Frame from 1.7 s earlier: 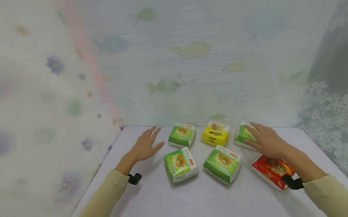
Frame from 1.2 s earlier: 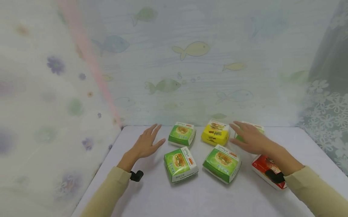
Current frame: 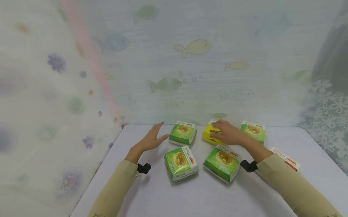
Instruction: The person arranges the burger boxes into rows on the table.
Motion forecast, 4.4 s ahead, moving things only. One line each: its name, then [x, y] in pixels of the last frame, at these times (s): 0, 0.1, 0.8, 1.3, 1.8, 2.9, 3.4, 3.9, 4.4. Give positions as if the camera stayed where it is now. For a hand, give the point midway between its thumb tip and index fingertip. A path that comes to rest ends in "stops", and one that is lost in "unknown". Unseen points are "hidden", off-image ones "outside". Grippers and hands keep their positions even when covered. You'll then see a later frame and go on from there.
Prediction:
left hand: [164, 128] [164, 128] [168, 129] stops
right hand: [210, 129] [208, 129] [195, 126] [190, 126] [189, 130] [189, 133] [189, 138] [190, 138] [191, 133]

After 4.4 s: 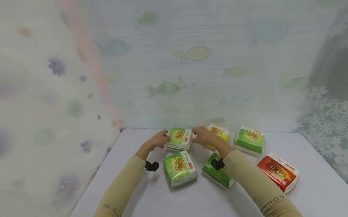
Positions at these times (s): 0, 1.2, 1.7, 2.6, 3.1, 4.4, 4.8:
left hand: [168, 134] [166, 138] [170, 137] [171, 141] [168, 136] [160, 135] [161, 144]
right hand: [190, 137] [191, 136] [189, 143] [188, 146] [186, 142] [186, 138] [188, 145]

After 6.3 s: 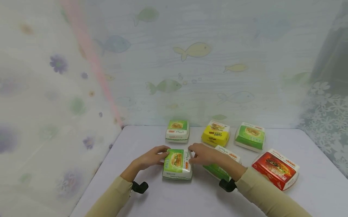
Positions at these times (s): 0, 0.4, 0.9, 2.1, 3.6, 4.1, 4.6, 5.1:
green and white burger box: [178, 164] [177, 164] [177, 165] [177, 164] [175, 162] [170, 160] stops
left hand: [169, 152] [166, 151] [167, 155] [165, 154] [165, 152] [161, 149] [160, 149] [157, 144]
right hand: [186, 155] [186, 152] [185, 155] [185, 160] [184, 164] [180, 162] [180, 161] [182, 159]

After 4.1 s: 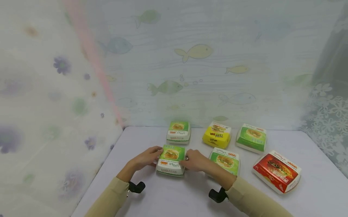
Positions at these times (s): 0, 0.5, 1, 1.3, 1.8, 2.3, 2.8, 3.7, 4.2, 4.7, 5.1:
left hand: [162, 150] [161, 150] [158, 145] [161, 144] [172, 143] [179, 142] [191, 140] [202, 135] [204, 134] [204, 133] [207, 136]
right hand: [181, 163] [181, 162] [184, 160] [186, 160] [201, 157] [218, 150] [228, 142] [225, 128] [223, 124] [220, 125] [220, 127]

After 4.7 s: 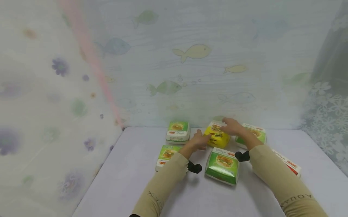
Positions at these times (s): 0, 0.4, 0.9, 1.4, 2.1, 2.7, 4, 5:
right hand: [220, 124] [219, 127] [221, 131] [222, 130] [223, 125] [222, 127] [222, 128] [221, 130]

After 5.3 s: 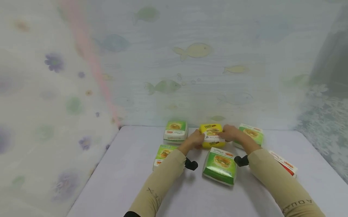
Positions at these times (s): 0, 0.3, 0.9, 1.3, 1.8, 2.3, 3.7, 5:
left hand: [201, 134] [200, 133] [198, 132] [197, 130] [198, 130] [206, 145] [207, 157] [205, 158]
right hand: [219, 135] [218, 136] [215, 135] [218, 135] [222, 138] [226, 148] [226, 158] [225, 158]

